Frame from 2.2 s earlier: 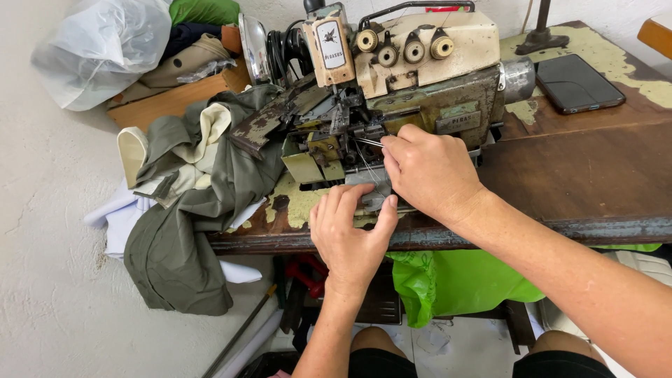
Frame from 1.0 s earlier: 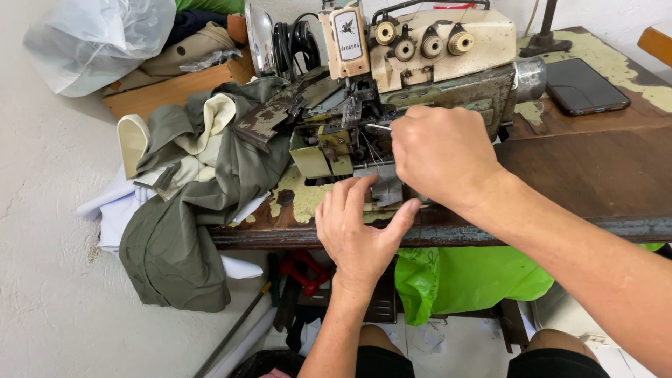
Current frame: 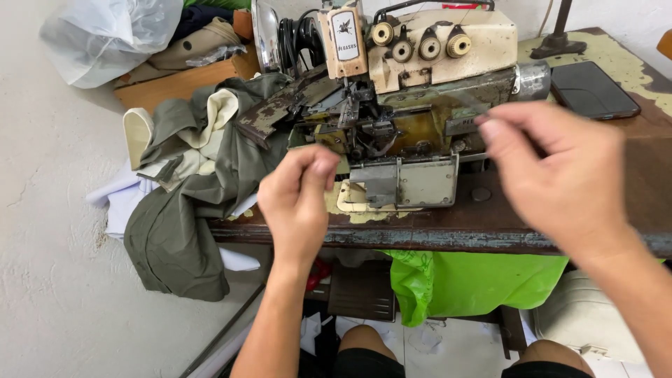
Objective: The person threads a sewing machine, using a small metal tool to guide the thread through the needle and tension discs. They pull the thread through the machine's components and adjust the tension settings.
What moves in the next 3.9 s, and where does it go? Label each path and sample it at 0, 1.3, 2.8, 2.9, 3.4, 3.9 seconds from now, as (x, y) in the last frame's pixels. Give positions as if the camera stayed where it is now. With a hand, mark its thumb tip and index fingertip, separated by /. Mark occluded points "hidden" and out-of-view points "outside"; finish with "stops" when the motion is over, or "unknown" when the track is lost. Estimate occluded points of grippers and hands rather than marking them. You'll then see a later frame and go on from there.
curved metal tweezers: (472, 105) (572, 100) (393, 129) (388, 132) (385, 144) (399, 154)
thin white sewing thread: (342, 155) (334, 226) (355, 131) (353, 133) (350, 144) (378, 163)
left hand: (325, 159)/(337, 166) (319, 269)/(329, 282) (346, 145)/(349, 136) (347, 145)/(351, 136) (348, 148)/(350, 143) (344, 150)/(342, 132)
right hand: (488, 130)/(478, 123) (544, 62)/(550, 86) (412, 130)/(400, 123) (405, 133)/(395, 128) (396, 144)/(388, 142) (414, 157)/(404, 151)

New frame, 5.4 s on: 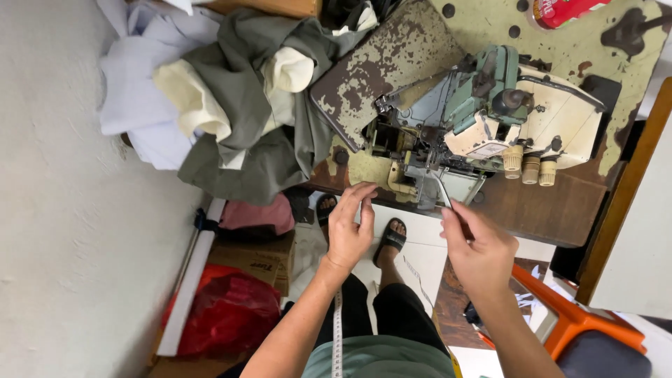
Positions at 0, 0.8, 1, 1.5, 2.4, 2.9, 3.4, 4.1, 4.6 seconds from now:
curved metal tweezers: (444, 193) (432, 166) (429, 175) (441, 183) (466, 187) (448, 182) (447, 178) (440, 181) (437, 183)
thin white sewing thread: (428, 173) (415, 156) (411, 152) (427, 158) (441, 174) (427, 179) (427, 178) (405, 167) (416, 175)
left hand: (366, 200)/(377, 188) (365, 173)/(381, 165) (386, 163)/(398, 147) (421, 162)/(429, 152) (423, 173)/(439, 171) (416, 165)/(429, 165) (420, 162)/(432, 160) (394, 143)/(400, 132) (397, 148)/(400, 133)
right hand: (448, 213)/(450, 204) (435, 173)/(431, 168) (436, 192)/(432, 184) (447, 203)/(445, 192) (449, 180)/(443, 187) (434, 191)/(434, 176) (435, 188)/(429, 175) (414, 187)/(413, 174) (419, 188)/(416, 187)

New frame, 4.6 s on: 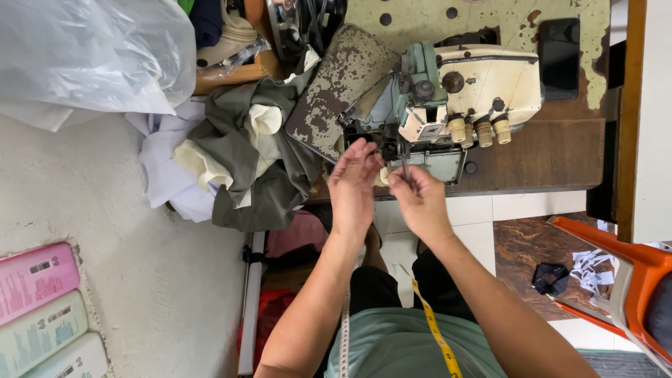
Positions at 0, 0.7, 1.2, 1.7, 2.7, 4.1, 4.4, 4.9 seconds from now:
curved metal tweezers: (405, 171) (430, 176) (565, 129) (550, 71) (398, 200) (388, 182) (379, 181) (378, 183)
thin white sewing thread: (384, 170) (404, 184) hidden hidden (374, 161) (379, 145) hidden hidden
left hand: (359, 154)/(360, 140) (403, 182)/(404, 183) (253, 121)/(254, 127) (238, 118)/(243, 126) (366, 157)/(369, 159) (368, 151)/(374, 137) (375, 159)/(381, 153) (376, 157)/(382, 153)
right hand: (391, 180)/(388, 179) (409, 187)/(407, 189) (537, 135)/(531, 129) (542, 76)/(534, 97) (406, 212)/(394, 216) (388, 180)/(380, 175) (380, 167)/(373, 162) (381, 165)/(375, 163)

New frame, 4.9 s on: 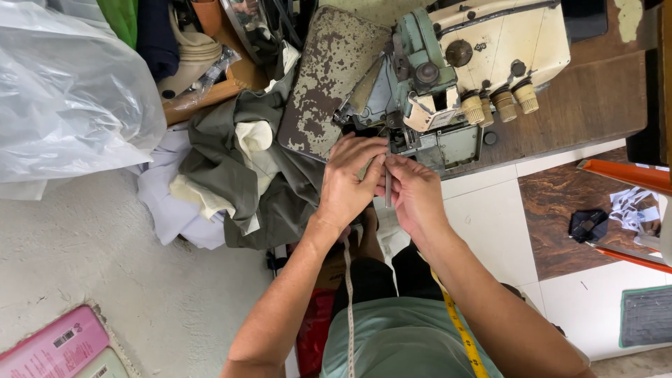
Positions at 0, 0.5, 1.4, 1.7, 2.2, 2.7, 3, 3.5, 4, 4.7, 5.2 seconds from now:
curved metal tweezers: (388, 180) (388, 179) (384, 180) (380, 181) (379, 183) (381, 184) (381, 184) (388, 211) (567, 156) (575, 66) (590, 40)
left hand: (382, 156)/(388, 150) (384, 155)/(388, 149) (382, 155)/(386, 150) (382, 156)/(386, 151) (383, 156)/(386, 151) (383, 157)/(388, 153) (383, 158)/(388, 153) (380, 158)/(395, 158) (391, 266)/(408, 265) (432, 283)/(433, 269) (400, 267)/(389, 249)
right hand: (389, 159)/(381, 157) (389, 157)/(382, 157) (385, 157)/(379, 157) (387, 160)/(380, 159) (386, 161)/(380, 159) (386, 164)/(379, 163) (388, 163)/(381, 162) (387, 216)/(379, 213) (541, 168)/(538, 168) (568, 39)/(556, 36) (568, 58)/(564, 24)

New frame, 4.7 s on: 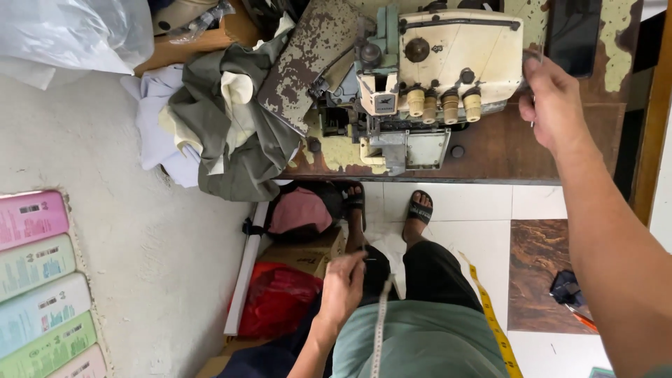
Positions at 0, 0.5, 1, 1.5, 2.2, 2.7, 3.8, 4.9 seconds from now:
curved metal tweezers: (532, 89) (553, 69) (550, 73) (428, 214) (439, 144) (432, 139) stops
left hand: (361, 263)/(366, 252) (343, 247)/(338, 228) (365, 217)/(364, 198) (419, 210)/(415, 210) (335, 146)/(338, 150) (341, 144)/(340, 146) stops
right hand: (529, 62)/(521, 57) (530, 81)/(533, 49) (531, 78)/(537, 49) (438, 221)/(425, 208) (423, 133)/(424, 124) (415, 125)/(414, 117) (418, 123)/(414, 118) (415, 128)/(411, 125)

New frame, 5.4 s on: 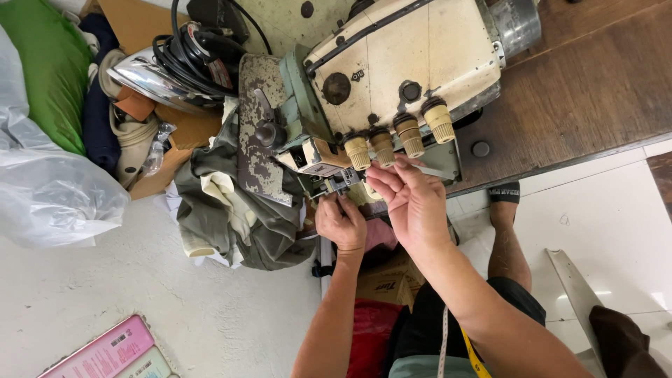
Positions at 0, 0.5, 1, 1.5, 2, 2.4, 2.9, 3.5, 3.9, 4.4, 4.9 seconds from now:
curved metal tweezers: (423, 170) (416, 169) (475, 207) (471, 214) (548, 196) outside (569, 337) (591, 306) (632, 310) (620, 361) outside
thin white sewing thread: hidden hidden (405, 201) (423, 206) (417, 242) outside (535, 373) (551, 329) outside outside outside
left hand: (340, 196)/(339, 196) (335, 204)/(340, 202) (371, 192)/(377, 187) (367, 184)/(383, 170) (492, 367)/(506, 374) outside outside/(483, 352) outside outside (508, 372)/outside (508, 372)/outside
right hand: (398, 165)/(392, 161) (424, 173)/(415, 163) (472, 211)/(460, 207) (485, 207)/(472, 204) (527, 198)/(509, 201) outside (557, 362)/outside (579, 334)/(583, 356) (614, 331)/(604, 359) outside/(537, 364) outside

